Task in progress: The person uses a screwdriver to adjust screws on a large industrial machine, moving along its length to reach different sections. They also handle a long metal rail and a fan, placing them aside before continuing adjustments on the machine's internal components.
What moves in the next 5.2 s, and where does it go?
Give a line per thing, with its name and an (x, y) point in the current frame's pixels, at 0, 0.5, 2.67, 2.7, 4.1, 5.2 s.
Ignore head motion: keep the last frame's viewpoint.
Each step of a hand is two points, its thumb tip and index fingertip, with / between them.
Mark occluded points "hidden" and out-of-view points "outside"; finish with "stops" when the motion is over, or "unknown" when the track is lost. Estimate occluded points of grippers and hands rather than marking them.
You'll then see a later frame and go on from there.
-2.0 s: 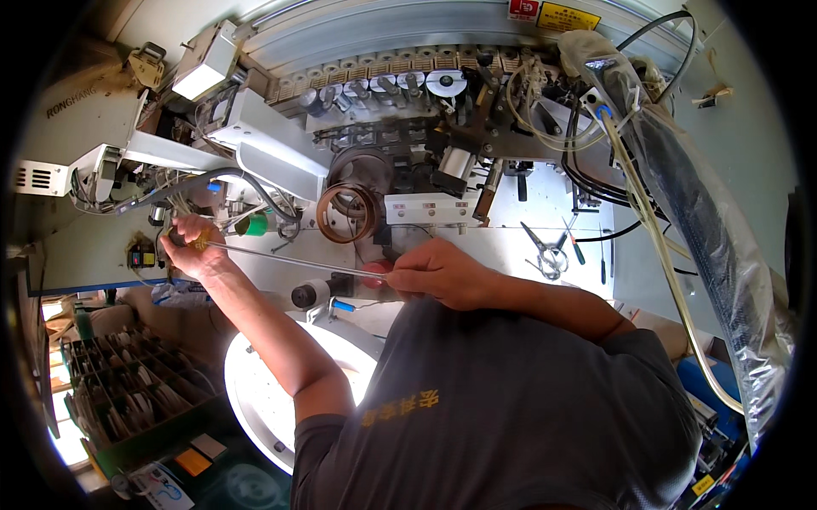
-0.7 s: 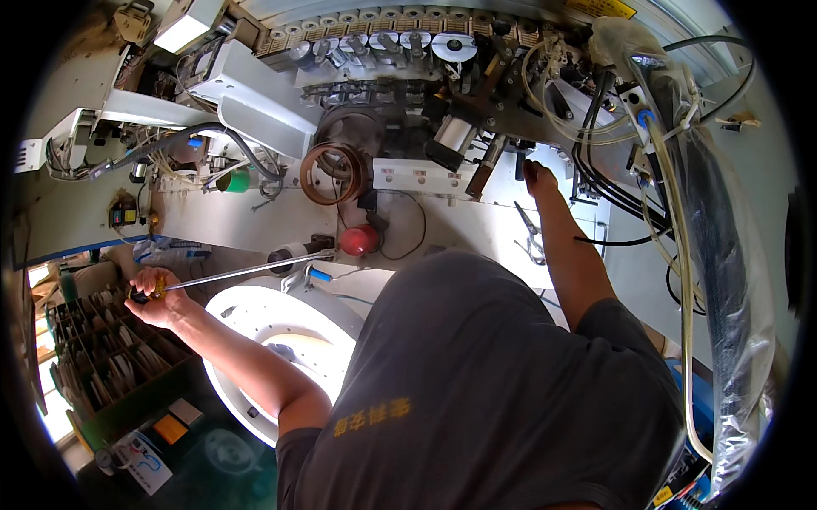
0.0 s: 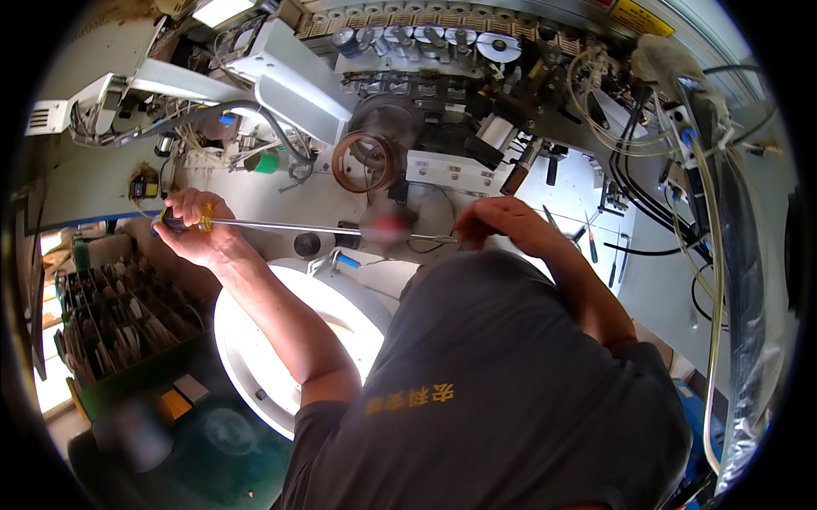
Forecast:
long screwdriver with black and yellow handle: (294, 228) (285, 235) (258, 238) (256, 245) outside (563, 56)
left hand: (151, 225)/(168, 205) (151, 212)/(169, 194) (107, 243)/(110, 233) (107, 246)/(109, 236) outside (573, 67)/(573, 43)
right hand: (473, 205)/(459, 230) (428, 268)/(453, 279) (425, 252)/(441, 264) (423, 256)/(443, 266) (466, 137)/(464, 122) (532, 114)/(558, 78)

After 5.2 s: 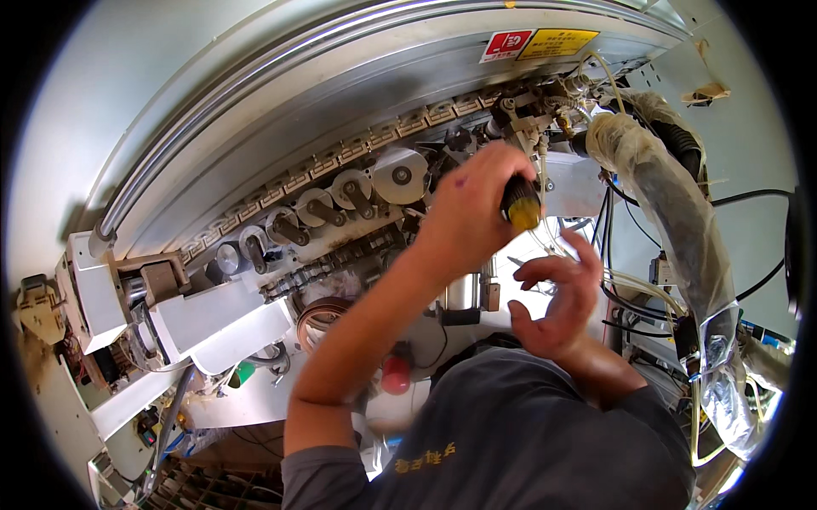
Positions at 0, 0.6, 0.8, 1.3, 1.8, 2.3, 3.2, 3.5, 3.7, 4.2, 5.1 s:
long screwdriver with black and yellow handle: (520, 203) (514, 222) (516, 228) (536, 200) hidden hidden hidden hidden (414, 129) (384, 147) (380, 143)
left hand: (534, 210)/(527, 178) (503, 195)/(533, 202) (507, 193)/(539, 197) (524, 190)/(537, 200) (475, 181)/(475, 174) (519, 98)/(509, 84) (439, 132)/(434, 123) (429, 128)/(438, 113) (400, 135)/(410, 118) (373, 173)/(388, 155) (368, 173)/(382, 156)
right hand: (508, 296)/(530, 254) (509, 229)/(509, 198) (510, 238)/(512, 203) (521, 223)/(527, 203) (444, 246)/(468, 175) (435, 310)/(408, 286) (433, 325)/(408, 290) (433, 327)/(408, 291) unknown

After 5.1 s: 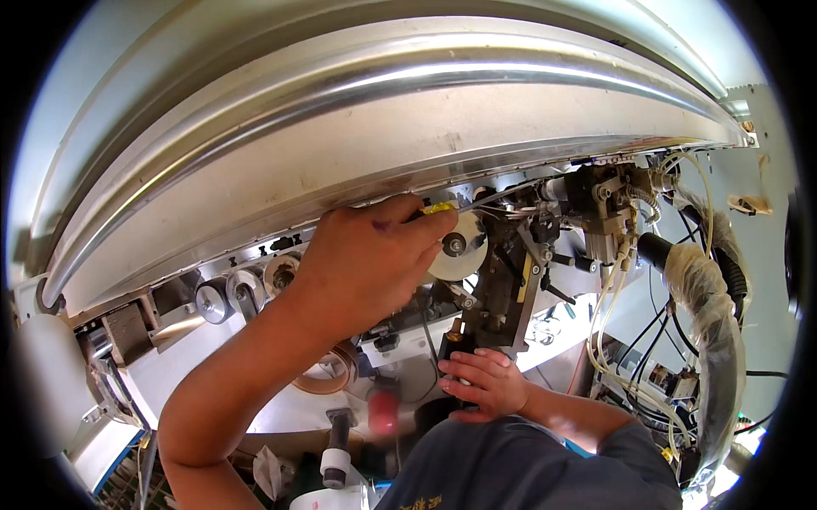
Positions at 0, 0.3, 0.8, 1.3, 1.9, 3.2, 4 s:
long screwdriver with black and yellow handle: (448, 208) (440, 223) (440, 223) (446, 232) (455, 246) (580, 343) (569, 413)
left hand: (424, 247)/(447, 227) (405, 257)/(431, 244) (407, 263)/(425, 241) (453, 259)/(469, 225) (428, 271)/(428, 248) (574, 315)/(569, 298) (577, 435)/(585, 417)
right hand: (453, 413)/(439, 382) (454, 413)/(441, 383) (455, 411)/(442, 384) (458, 410)/(443, 389) (454, 405)/(439, 382) (586, 388)/(586, 347) (583, 434)/(598, 421)

